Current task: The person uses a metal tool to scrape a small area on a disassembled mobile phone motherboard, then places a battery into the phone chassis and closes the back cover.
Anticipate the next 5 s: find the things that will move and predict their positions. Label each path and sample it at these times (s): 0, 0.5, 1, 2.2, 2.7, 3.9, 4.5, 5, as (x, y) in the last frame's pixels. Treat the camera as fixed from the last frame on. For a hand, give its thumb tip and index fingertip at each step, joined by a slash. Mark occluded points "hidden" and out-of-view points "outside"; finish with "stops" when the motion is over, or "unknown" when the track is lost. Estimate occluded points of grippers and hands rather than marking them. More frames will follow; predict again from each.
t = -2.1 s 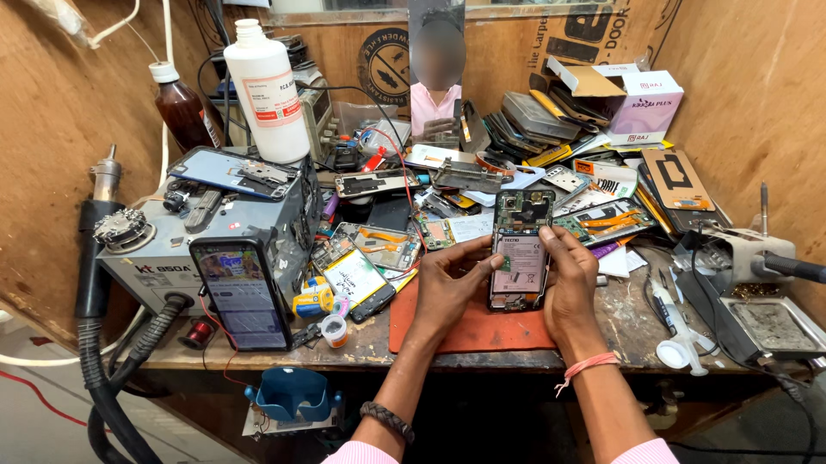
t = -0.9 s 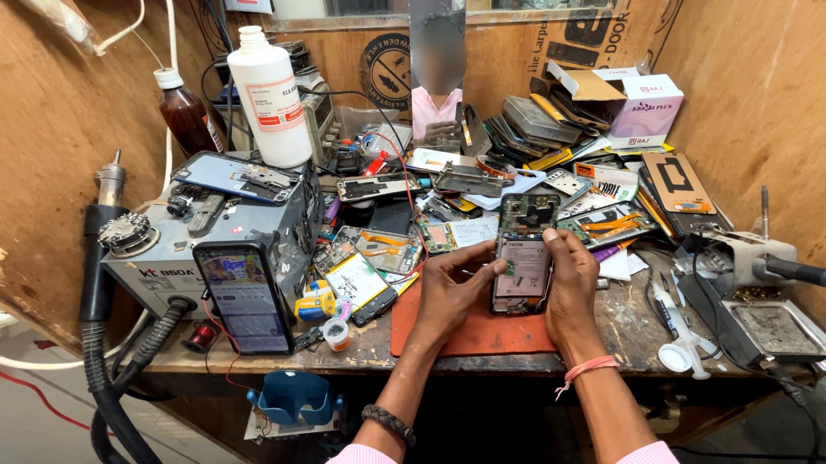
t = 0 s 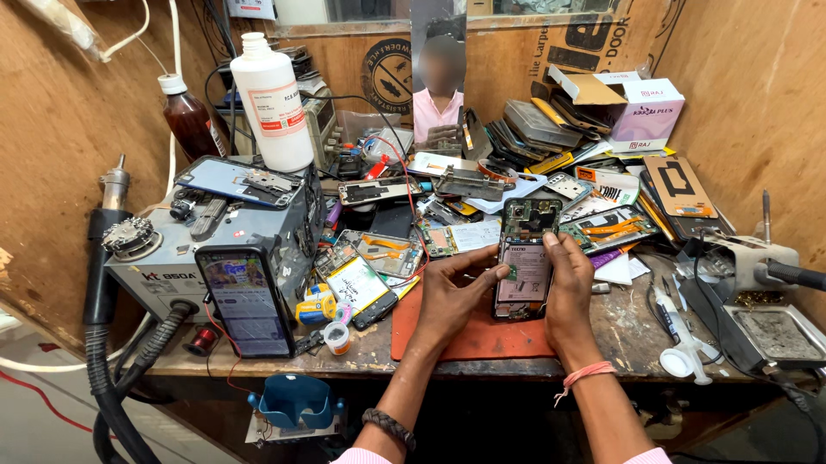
left hand: (505, 271)/(503, 246) (501, 267)/(498, 246) (504, 270)/(501, 247) (526, 238)/(503, 213) (536, 234)/(524, 219) (540, 238)/(525, 217) (545, 243)/(529, 219) (548, 247)/(529, 219)
right hand: (553, 239)/(535, 243) (549, 241)/(534, 234) (553, 240)/(535, 239) (531, 249)/(525, 235) (537, 252)/(526, 235) (537, 252)/(529, 235) (561, 240)/(539, 247) (554, 242)/(543, 250)

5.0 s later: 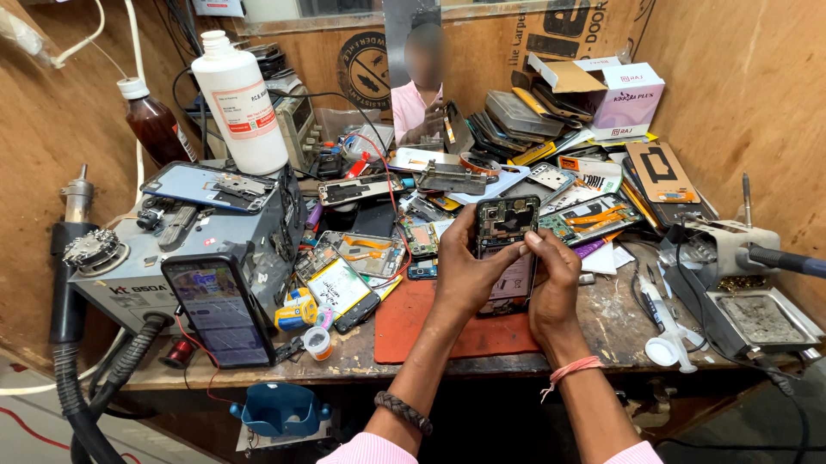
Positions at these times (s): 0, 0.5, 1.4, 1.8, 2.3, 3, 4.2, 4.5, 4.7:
left hand: (528, 243)/(508, 215) (521, 235)/(509, 216) (523, 230)/(495, 211) (518, 234)/(499, 213) (516, 229)/(492, 211) (519, 227)/(500, 211) (515, 227)/(498, 211) (514, 230)/(489, 205) (514, 226)/(490, 206)
right hand: (534, 238)/(523, 246) (537, 240)/(524, 236) (532, 240)/(516, 236) (530, 235)/(514, 240) (529, 240)/(512, 229) stops

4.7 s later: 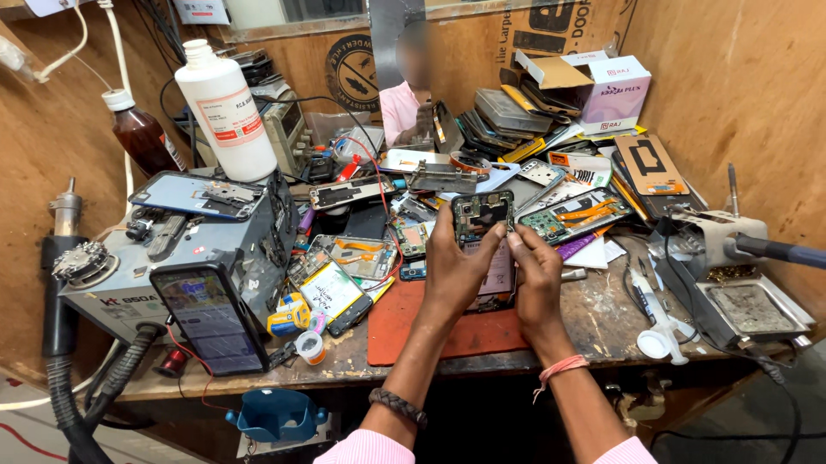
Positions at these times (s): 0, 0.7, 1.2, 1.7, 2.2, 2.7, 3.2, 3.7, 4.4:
opened smartphone with exposed battery and motherboard: (485, 250) (491, 252) (491, 253) (489, 254) (491, 255) (490, 254) (492, 254) (492, 256) (464, 318)
left hand: (502, 227)/(478, 207) (424, 271)/(424, 265) (442, 258)/(440, 254) (474, 227)/(471, 219) (473, 227)/(467, 222) (451, 251)/(440, 248) (491, 342)/(498, 337) (492, 350)/(488, 345) (407, 270)/(409, 267)
right hand: (514, 240)/(497, 229) (515, 234)/(499, 235) (505, 239)/(498, 234) (498, 241)/(498, 232) (499, 241)/(498, 233) (498, 240)/(497, 231) (501, 241)/(500, 226) (500, 241)/(497, 222) (450, 304)/(450, 282)

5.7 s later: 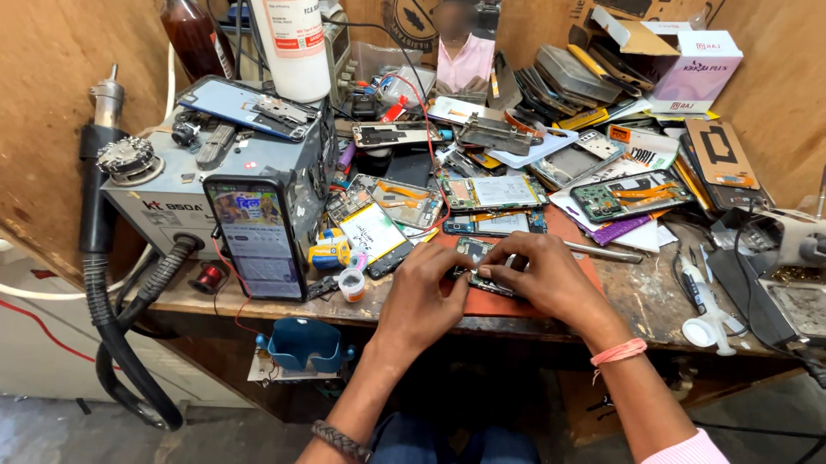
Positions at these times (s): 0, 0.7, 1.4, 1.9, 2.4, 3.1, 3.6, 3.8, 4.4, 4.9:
opened smartphone with exposed battery and motherboard: (506, 271) (510, 272) (514, 280) (516, 281) (518, 281) (518, 278) (525, 247) stops
left hand: (463, 276)/(468, 265) (468, 285)/(470, 278) (462, 284)/(464, 273) (459, 282)/(463, 273) (470, 288)/(476, 280) (464, 281)/(474, 260) (495, 223)/(472, 197) (510, 219)/(496, 206) (511, 227)/(503, 210) (511, 229)/(504, 212)
right hand: (485, 274)/(491, 266) (482, 275)/(490, 267) (489, 279)/(489, 271) (487, 282)/(484, 277) (489, 268)/(496, 261) (522, 311)/(529, 246) (522, 284)/(546, 229) (531, 240)/(549, 207) (535, 217)/(539, 208) (534, 222)/(534, 209)

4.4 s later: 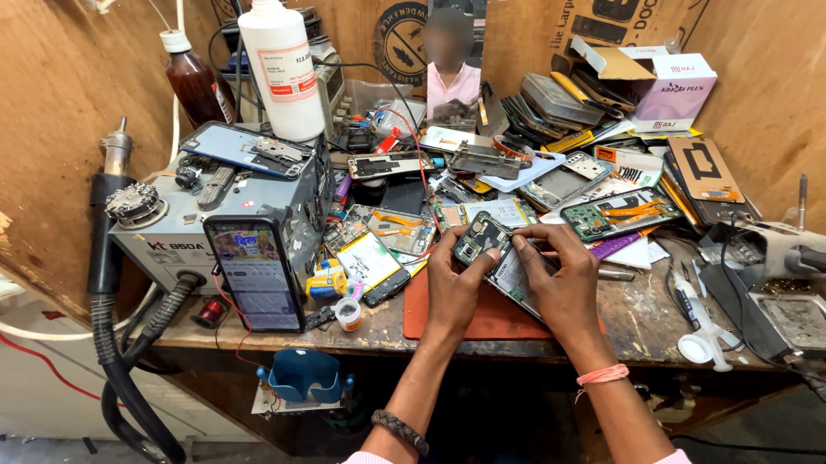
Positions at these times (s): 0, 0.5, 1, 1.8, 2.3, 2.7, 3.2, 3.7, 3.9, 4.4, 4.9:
opened smartphone with exposed battery and motherboard: (510, 264) (509, 267) (508, 265) (510, 264) (510, 255) (510, 256) (505, 261) (509, 257) (504, 253) (499, 258) (518, 244)
left hand: (495, 251)/(487, 234) (495, 253)/(488, 237) (497, 252)/(489, 239) (495, 250)/(487, 233) (505, 236)/(487, 222) (505, 240)/(489, 222) (501, 238)/(484, 233) (505, 240)/(484, 222) (494, 233)/(473, 225) (479, 230)/(456, 221) (460, 230)/(472, 221)
right hand: (517, 241)/(519, 231) (516, 245)/(514, 233) (516, 252)/(511, 237) (527, 256)/(530, 237) (527, 248)/(540, 237) (525, 250)/(539, 237) (520, 253)/(534, 244) (523, 251)/(537, 240) (522, 254)/(539, 239) (529, 265)/(530, 244) (550, 253)/(550, 235)

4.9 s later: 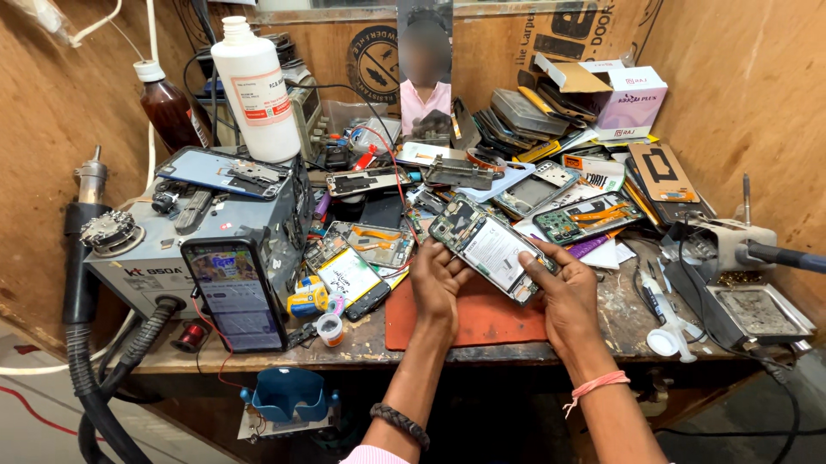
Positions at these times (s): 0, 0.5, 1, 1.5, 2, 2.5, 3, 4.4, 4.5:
opened smartphone with exposed battery and motherboard: (493, 250) (492, 247) (500, 243) (479, 244) (513, 240) (487, 255) (476, 256) (459, 247) (460, 247)
left hand: (437, 240)/(449, 231) (451, 235)/(460, 231) (480, 240)/(488, 240) (467, 241)/(472, 250) (469, 235)/(463, 225) (475, 231)/(488, 239) (483, 216)/(489, 246) (457, 205)/(473, 235) (458, 205)/(474, 234)
right hand: (524, 257)/(523, 240) (521, 258)/(522, 241) (532, 255)/(531, 242) (484, 290)/(502, 237) (516, 263)/(513, 257) (488, 287)/(502, 279) (520, 277)/(515, 231) (522, 275)/(534, 272) (525, 268)/(526, 257)

